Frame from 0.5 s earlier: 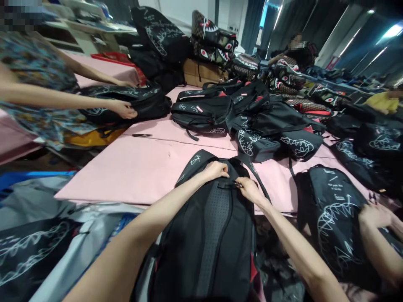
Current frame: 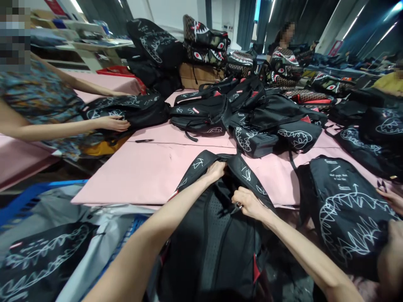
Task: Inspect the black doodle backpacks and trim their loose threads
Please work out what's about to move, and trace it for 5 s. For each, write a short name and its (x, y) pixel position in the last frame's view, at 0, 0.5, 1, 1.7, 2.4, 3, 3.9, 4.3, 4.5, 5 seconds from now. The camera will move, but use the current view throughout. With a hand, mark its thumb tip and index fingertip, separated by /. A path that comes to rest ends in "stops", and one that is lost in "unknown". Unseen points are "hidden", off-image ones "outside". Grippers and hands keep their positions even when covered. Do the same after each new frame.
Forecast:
small black thread snips: (237, 205) (243, 220) (230, 203) (223, 201) (223, 202) (230, 189) (243, 188) (240, 207) (239, 207) (242, 196)
left hand: (227, 173)/(227, 172) (215, 195)/(217, 197) (211, 202)/(214, 205) (209, 203)/(212, 206) (210, 203)/(213, 203) (218, 200)/(218, 200) (220, 204)/(214, 216) (227, 190)/(228, 192) (232, 195)/(231, 195) (226, 191)/(229, 192)
right hand: (242, 202)/(234, 208) (249, 213)/(234, 211) (231, 199)/(227, 198) (220, 202)/(223, 202) (222, 203)/(224, 203) (226, 189)/(228, 191) (235, 194)/(237, 185) (242, 207)/(239, 211) (242, 207)/(238, 210) (240, 198)/(236, 194)

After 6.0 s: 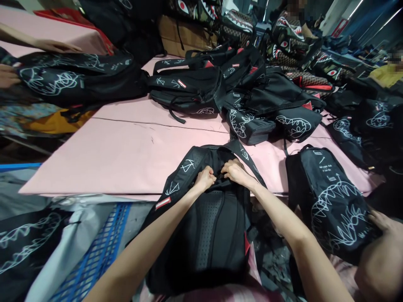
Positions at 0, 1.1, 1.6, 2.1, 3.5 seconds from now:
black backpack with white doodles: (203, 225) (201, 225) (203, 219) (200, 220) (224, 203)
small black thread snips: (225, 174) (223, 176) (229, 163) (216, 220) (272, 243)
left hand: (213, 180)/(212, 175) (214, 180)/(212, 176) (205, 187)/(209, 193) (167, 211)/(168, 198) (196, 251)/(193, 225)
right hand: (223, 177)/(221, 174) (222, 178)/(221, 176) (227, 163)/(225, 160) (219, 220)/(216, 225) (266, 240)/(269, 235)

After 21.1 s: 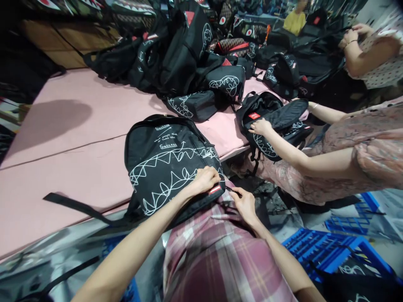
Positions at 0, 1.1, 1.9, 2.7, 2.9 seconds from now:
left hand: (219, 176)/(217, 182) (220, 183)/(222, 183) (224, 171)/(226, 173) (228, 176)/(226, 178) (226, 175)/(225, 178)
right hand: (232, 191)/(231, 189) (228, 196)/(226, 192) (234, 184)/(233, 181) stops

